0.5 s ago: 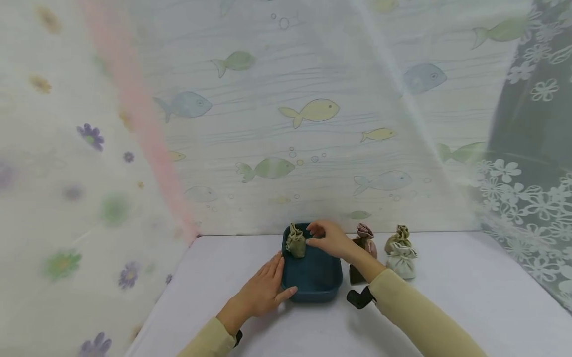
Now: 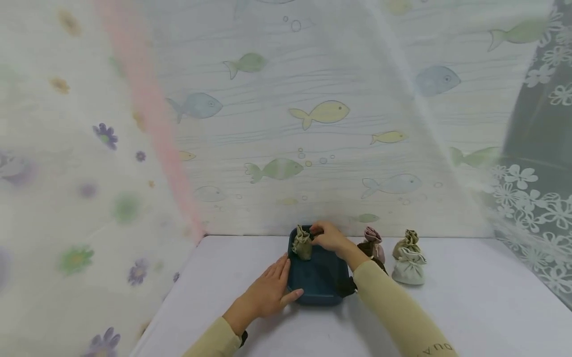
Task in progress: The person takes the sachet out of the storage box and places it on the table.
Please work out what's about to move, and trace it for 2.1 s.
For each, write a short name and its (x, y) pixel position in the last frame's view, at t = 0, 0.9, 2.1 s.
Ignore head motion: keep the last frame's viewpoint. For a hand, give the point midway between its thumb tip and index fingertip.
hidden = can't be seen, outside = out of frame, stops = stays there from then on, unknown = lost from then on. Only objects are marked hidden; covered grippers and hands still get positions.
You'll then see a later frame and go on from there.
olive green drawstring sachet: (302, 245) (304, 251) (350, 262)
right hand: (308, 236) (303, 242) (349, 253)

